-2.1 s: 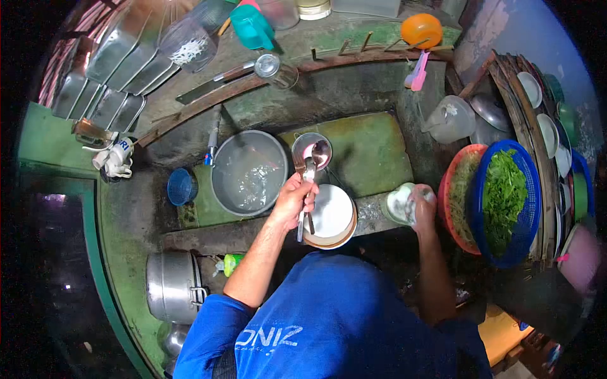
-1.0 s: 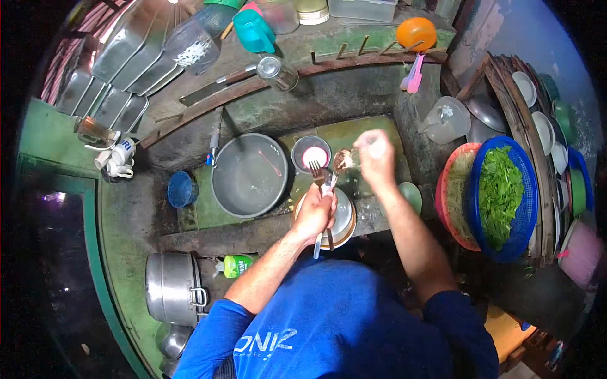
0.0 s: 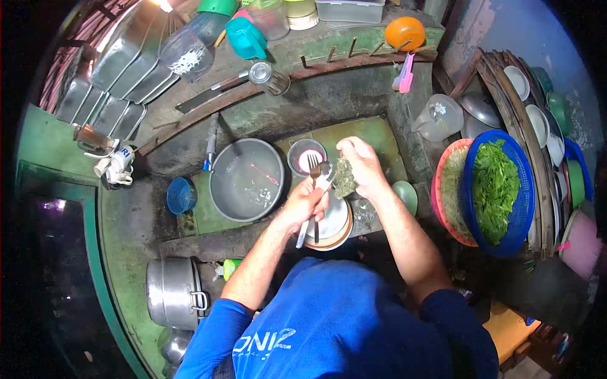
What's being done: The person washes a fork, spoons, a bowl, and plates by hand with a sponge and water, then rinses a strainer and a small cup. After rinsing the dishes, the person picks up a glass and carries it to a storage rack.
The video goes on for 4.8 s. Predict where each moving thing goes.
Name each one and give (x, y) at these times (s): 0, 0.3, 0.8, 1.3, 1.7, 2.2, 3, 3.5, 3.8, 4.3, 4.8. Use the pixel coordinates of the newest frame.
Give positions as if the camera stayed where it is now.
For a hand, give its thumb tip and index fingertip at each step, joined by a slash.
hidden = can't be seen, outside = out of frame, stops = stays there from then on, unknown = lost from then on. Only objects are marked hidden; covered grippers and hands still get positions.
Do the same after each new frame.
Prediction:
bunch of metal fork and spoons: (317, 186) (312, 180) (322, 182) (325, 180) (328, 180) (333, 176) (320, 178) (322, 176) (327, 177) (322, 180) (319, 179)
grey-green scouring sponge: (344, 176) (351, 168) (347, 171) (345, 169) (375, 150) (371, 156) (361, 167) (372, 164) (352, 173) (363, 164) (373, 156)
left hand: (328, 183)/(330, 184) (326, 176)/(328, 184) (339, 181)/(339, 184) (339, 183)/(342, 174) (344, 182)/(348, 176) (346, 180)/(344, 187) (340, 173)/(341, 167) (340, 173)/(343, 168) (348, 179)/(349, 178) (341, 181)/(338, 185) (339, 176)/(339, 180)
right hand: (345, 141)/(337, 146) (354, 131)/(350, 136) (343, 136)/(348, 142) (341, 152)/(345, 151) (374, 119)/(371, 125) (347, 148)/(348, 147) (357, 160)/(355, 145) (364, 156)/(368, 143) (348, 170)/(349, 164) (349, 161)/(349, 151) (377, 127)/(374, 125)

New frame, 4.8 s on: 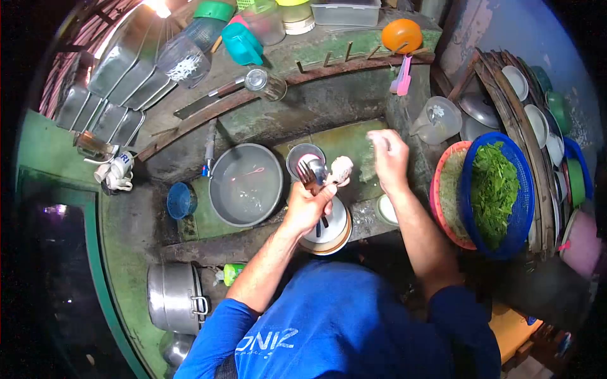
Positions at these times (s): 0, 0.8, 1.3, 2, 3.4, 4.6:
bunch of metal fork and spoons: (316, 186) (314, 187) (320, 188) (316, 193) (312, 190) (321, 197)
grey-green scouring sponge: (370, 161) (365, 156) (352, 169) (332, 173) (336, 179) (372, 195)
left hand: (336, 182)/(335, 187) (332, 186)/(334, 188) (331, 179)/(333, 178) (330, 186)/(330, 190) (323, 188)/(333, 181) (308, 212)/(324, 185)
right hand: (374, 132)/(371, 131) (373, 124)/(365, 127) (357, 142)/(347, 139) (329, 160)/(329, 151) (334, 146)/(341, 144) (373, 159)/(359, 155)

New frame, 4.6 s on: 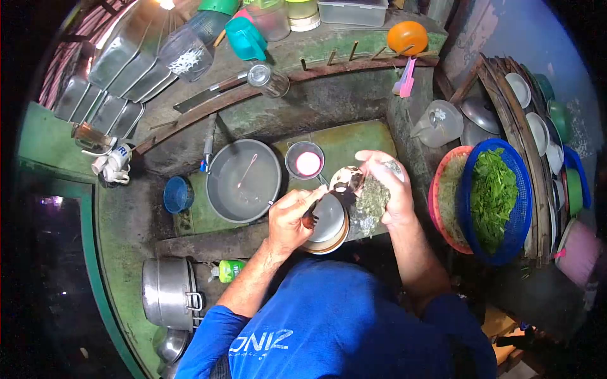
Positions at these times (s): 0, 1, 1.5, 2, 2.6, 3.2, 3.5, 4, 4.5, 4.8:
bunch of metal fork and spoons: (321, 197) (308, 192) (301, 191) (267, 197) (214, 202) (247, 201) (271, 196) (309, 195) (303, 193) (289, 201)
grey-green scouring sponge: (373, 197) (342, 179) (324, 190) (307, 202) (288, 231) (291, 202) (293, 183) (320, 175) (315, 182) (324, 183)
left hand: (307, 212)/(325, 185) (325, 188)/(326, 189) (308, 188)/(311, 192) (272, 188)/(284, 191) (221, 188)/(226, 189) (251, 204)/(255, 196) (286, 185)/(290, 191) (320, 189)/(323, 194) (314, 189)/(319, 199) (303, 191)/(313, 196)
right hand: (375, 162)/(361, 156) (353, 134)/(339, 138) (320, 151)/(320, 155) (292, 191)/(291, 195) (267, 222)/(271, 221) (242, 177)/(245, 175) (298, 144)/(292, 154) (314, 157)/(320, 154) (311, 161)/(315, 158) (312, 143)/(305, 157)

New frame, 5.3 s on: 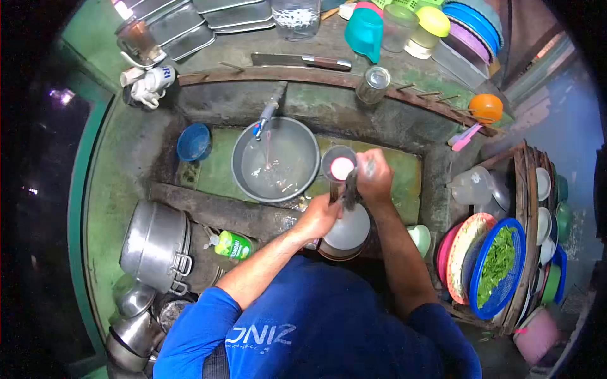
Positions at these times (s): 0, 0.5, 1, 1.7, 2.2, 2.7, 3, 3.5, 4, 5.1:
bunch of metal fork and spoons: (335, 197) (326, 193) (330, 190) (330, 203) (327, 187) (258, 164) (286, 171) (348, 188) (361, 184) (316, 180)
grey-green scouring sponge: (352, 188) (343, 175) (348, 183) (367, 199) (333, 196) (313, 209) (292, 160) (368, 183) (388, 190) (329, 218)
left hand: (338, 202)/(343, 194) (335, 190)/(338, 190) (341, 195)/(347, 196) (344, 208)/(350, 207) (319, 192)/(324, 191) (266, 160)/(270, 156) (291, 178)/(299, 175) (341, 195)/(350, 183) (353, 190)/(359, 193) (316, 167)/(322, 178)
right hand: (359, 152)/(365, 155) (348, 162)/(363, 137) (351, 179)/(349, 146) (377, 162)/(363, 167) (335, 172)/(327, 173) (296, 193)/(297, 192) (298, 154)/(301, 142) (381, 144)/(375, 151) (415, 152)/(399, 158) (313, 190)/(317, 195)

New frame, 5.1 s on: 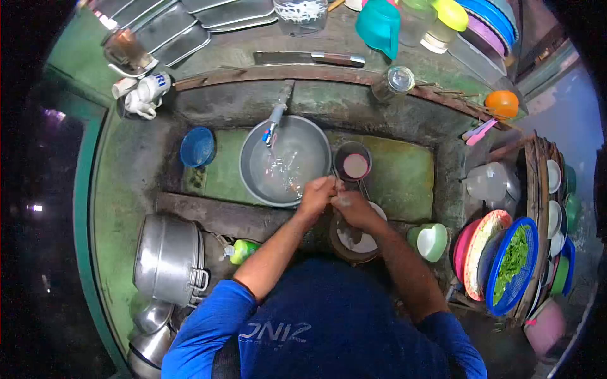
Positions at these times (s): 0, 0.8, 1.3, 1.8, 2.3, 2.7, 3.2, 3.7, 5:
bunch of metal fork and spoons: (335, 188) hidden hidden hidden (269, 158) (264, 164) (279, 166) stops
grey-green scouring sponge: (350, 227) (421, 236) hidden hidden hidden hidden hidden hidden hidden
left hand: (333, 174)/(340, 185) (277, 174)/(276, 174) (285, 159)/(283, 158) (308, 173)/(304, 172) (277, 153)/(275, 150) (262, 158)/(262, 154) (279, 160)/(288, 165) (271, 162)/(279, 164) (274, 152)/(278, 150)
right hand: (333, 199)/(336, 203) (428, 231)/(434, 232) (431, 236)/(433, 238) (427, 230)/(427, 231) (284, 162)/(285, 164) (289, 143)/(289, 149) (283, 155)/(279, 151) (273, 148)/(271, 148) (270, 143)/(272, 147)

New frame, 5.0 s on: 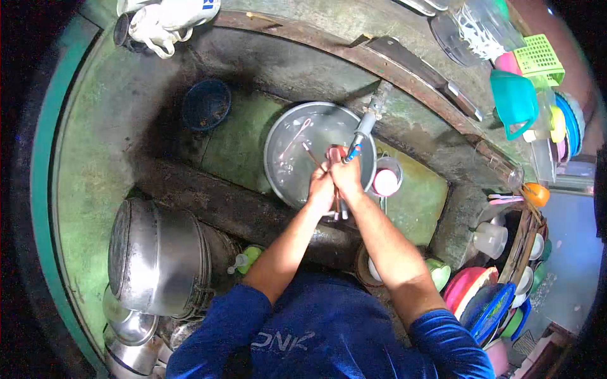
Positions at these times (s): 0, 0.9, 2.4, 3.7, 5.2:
bunch of metal fork and spoons: (334, 180) (343, 185) (351, 179) (430, 263) (450, 270)
small pink plastic spoon: (297, 135) (297, 135) hidden (387, 206) (402, 223)
left hand: (336, 162)/(340, 159) (311, 170)/(313, 161) (344, 164)/(345, 161) (431, 264)/(438, 250) (450, 283)/(449, 282)
right hand: (331, 147)/(329, 150) (337, 159)/(342, 149) (351, 184)/(355, 178) (452, 245)/(445, 238) (462, 281)/(459, 277)

